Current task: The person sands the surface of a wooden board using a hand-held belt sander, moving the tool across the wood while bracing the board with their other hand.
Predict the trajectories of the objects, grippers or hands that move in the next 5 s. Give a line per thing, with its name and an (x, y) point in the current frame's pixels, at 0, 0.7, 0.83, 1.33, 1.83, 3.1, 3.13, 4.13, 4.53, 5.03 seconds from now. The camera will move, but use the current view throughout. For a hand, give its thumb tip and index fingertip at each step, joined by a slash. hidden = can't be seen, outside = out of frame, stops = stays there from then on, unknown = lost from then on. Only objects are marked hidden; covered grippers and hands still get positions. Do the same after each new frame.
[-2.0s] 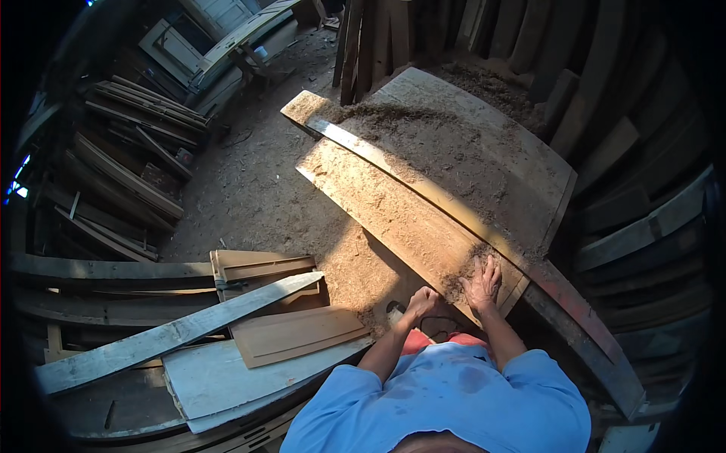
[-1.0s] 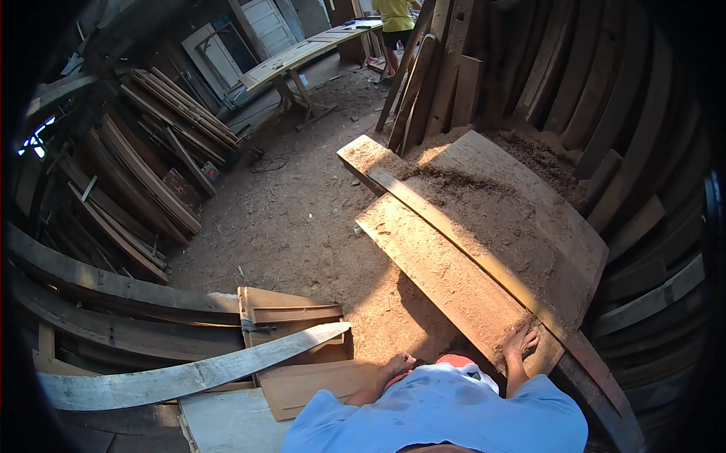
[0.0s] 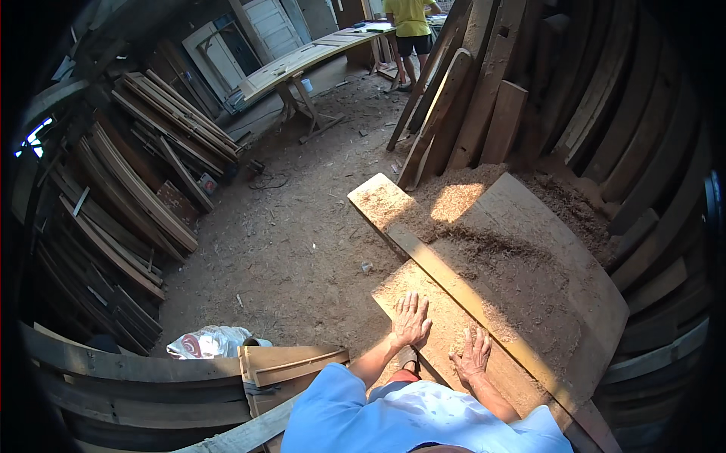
left hand: (429, 320)/(424, 297) (403, 281)/(395, 285) (398, 281)/(391, 285) (400, 284)/(393, 286) (399, 286)/(392, 288) (400, 284)/(394, 286) (402, 284)/(396, 286) (407, 283)/(402, 287) (413, 278)/(409, 282) (415, 281)/(410, 285)
right hand: (449, 357)/(468, 331) (426, 289)/(421, 278) (415, 279)/(415, 272) (456, 237)/(455, 247) (476, 221)/(480, 223) (438, 264)/(443, 260) (438, 261)/(445, 256) (412, 222)/(414, 219) (414, 221)/(422, 211) (416, 225)/(423, 217)

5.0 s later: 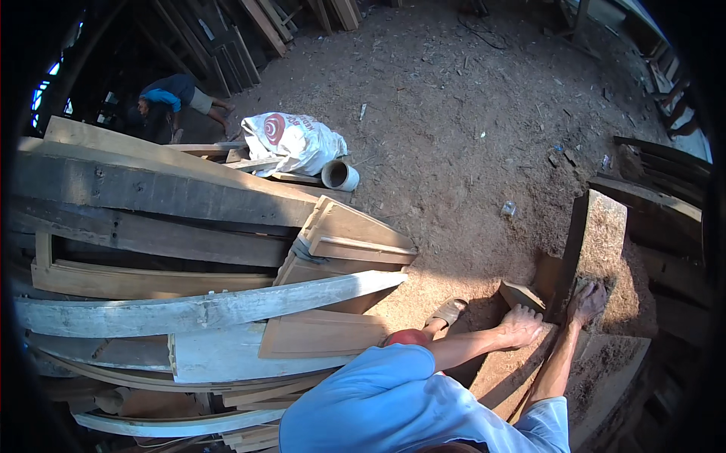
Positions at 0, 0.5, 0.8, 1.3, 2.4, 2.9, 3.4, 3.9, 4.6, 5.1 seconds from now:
left hand: (537, 328)/(530, 321) (534, 318)/(524, 311) (533, 312)/(531, 296) (479, 386)/(500, 372) (461, 408)/(482, 421) (433, 427)/(452, 445) (434, 438)/(456, 444) outside outside outside
right hand: (590, 282)/(598, 280) (553, 315)/(565, 310) (510, 400)/(519, 401) (441, 433)/(455, 436) (395, 399)/(391, 393) (360, 383)/(357, 377) (343, 413)/(343, 405) (346, 431)/(345, 425) (349, 437)/(346, 436) (342, 418)/(341, 412)

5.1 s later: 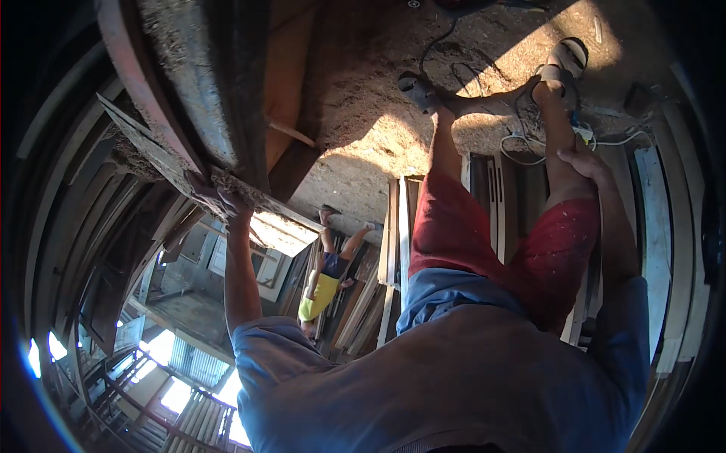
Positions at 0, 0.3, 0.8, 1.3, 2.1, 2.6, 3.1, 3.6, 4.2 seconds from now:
red electric hand planer: (456, 5) (456, 5) (456, 5) (450, 28) (434, 86) (379, 205) (330, 248) (309, 275) (291, 261)
left hand: (225, 180)/(190, 164) (239, 193)/(190, 175) (227, 191)/(189, 180) (231, 180)/(198, 164) (230, 156)/(194, 146) (280, 211)/(262, 207) (348, 244)/(355, 241) (337, 257)/(344, 254) (305, 247)/(308, 247)
right hand: (562, 152)/(576, 134) (556, 139)/(563, 130) (541, 81)/(546, 57) (502, 13)/outside (449, 100)/(438, 64) (399, 201)/(393, 175) (350, 250)/(343, 224) (314, 290)/(316, 276) (294, 264)/(294, 256)

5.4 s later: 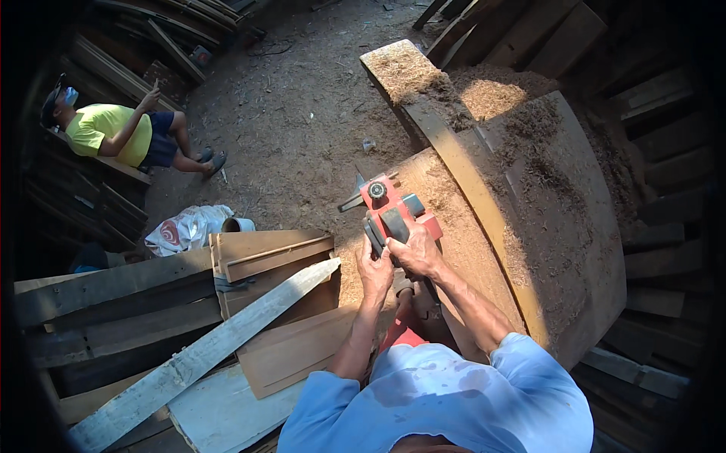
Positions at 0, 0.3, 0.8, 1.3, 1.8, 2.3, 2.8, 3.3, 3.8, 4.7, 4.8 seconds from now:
red electric hand planer: (394, 219) (372, 189) (429, 297) (382, 210) (401, 234) (413, 263) (369, 182) (429, 292) (383, 206) (427, 292) (420, 277)
left hand: (385, 246)/(371, 231) (366, 207)/(360, 198) (420, 313)/(410, 298) (376, 228)/(372, 219) (392, 255)/(387, 245) (406, 283)/(401, 270) (360, 201)/(359, 195) (422, 312)/(411, 295) (379, 228)/(372, 217) (419, 311)/(411, 296) (412, 296)/(404, 282)
right hand: (385, 242)/(390, 233) (366, 203)/(368, 196) (423, 319)/(426, 301) (378, 231)/(382, 221) (394, 257)/(400, 245) (407, 286)/(413, 273) (365, 200)/(372, 193) (425, 318)/(426, 297) (382, 228)/(386, 220) (424, 317)/(427, 302) (415, 302)/(419, 290)

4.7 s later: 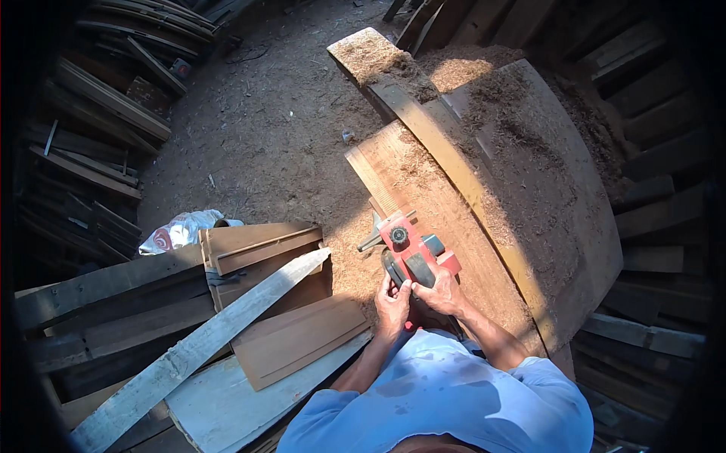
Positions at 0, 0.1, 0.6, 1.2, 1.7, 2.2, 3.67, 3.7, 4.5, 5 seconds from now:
red electric hand planer: (413, 259) (404, 244) (349, 150) (413, 256) (358, 167) (388, 201) (432, 284) (432, 285) (348, 151) (423, 264)
left hand: (407, 281)/(399, 267) (398, 266)/(390, 252) (342, 168)/(339, 164) (408, 277)/(399, 264) (353, 184)/(351, 178) (381, 221)/(377, 213) (427, 307)/(414, 290) (426, 307)/(413, 290) (333, 166)/(338, 166) (419, 290)/(406, 272)
right hand: (411, 283)/(413, 269) (400, 267)/(404, 256) (344, 164)/(352, 162) (409, 279)/(414, 267) (355, 182)/(360, 178) (382, 222)/(389, 212) (431, 310)/(432, 294) (430, 310)/(431, 294) (340, 163)/(348, 164) (425, 289)/(424, 274)

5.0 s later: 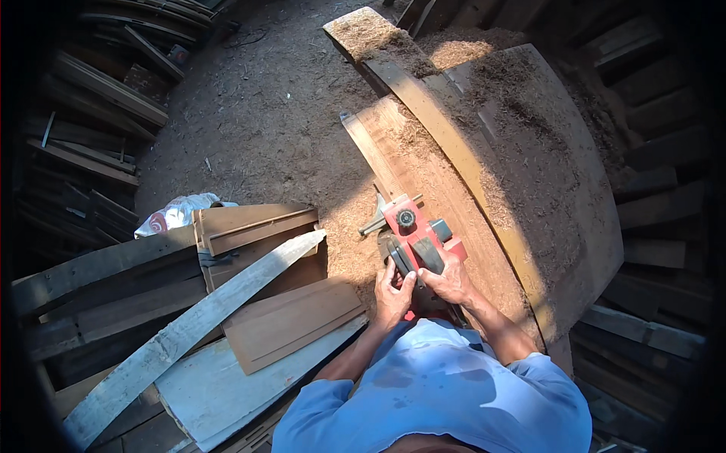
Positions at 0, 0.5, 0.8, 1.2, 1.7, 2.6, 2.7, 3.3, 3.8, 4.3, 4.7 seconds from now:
red electric hand planer: (420, 243) (413, 227) (382, 170) (376, 146) (448, 165) (438, 269) (432, 256) (367, 151) (439, 284) (418, 243) (360, 141)
left hand: (415, 271)/(403, 252) (414, 262)/(389, 244) (387, 198)/(361, 186) (367, 164)/(367, 166) (431, 212)/(427, 219) (435, 299)/(417, 279) (429, 287)/(409, 267) (364, 169)/(360, 162) (437, 309)/(421, 290) (414, 268)/(401, 251) (350, 156)/(350, 153)
right hand: (421, 269)/(420, 253) (416, 258)/(416, 246) (386, 189)/(386, 178) (411, 153)/(414, 151) (473, 174)/(474, 173) (439, 299)/(439, 283) (432, 283)/(434, 267) (360, 165)/(358, 152) (441, 313)/(442, 296) (415, 270)/(419, 256) (352, 156)/(357, 145)

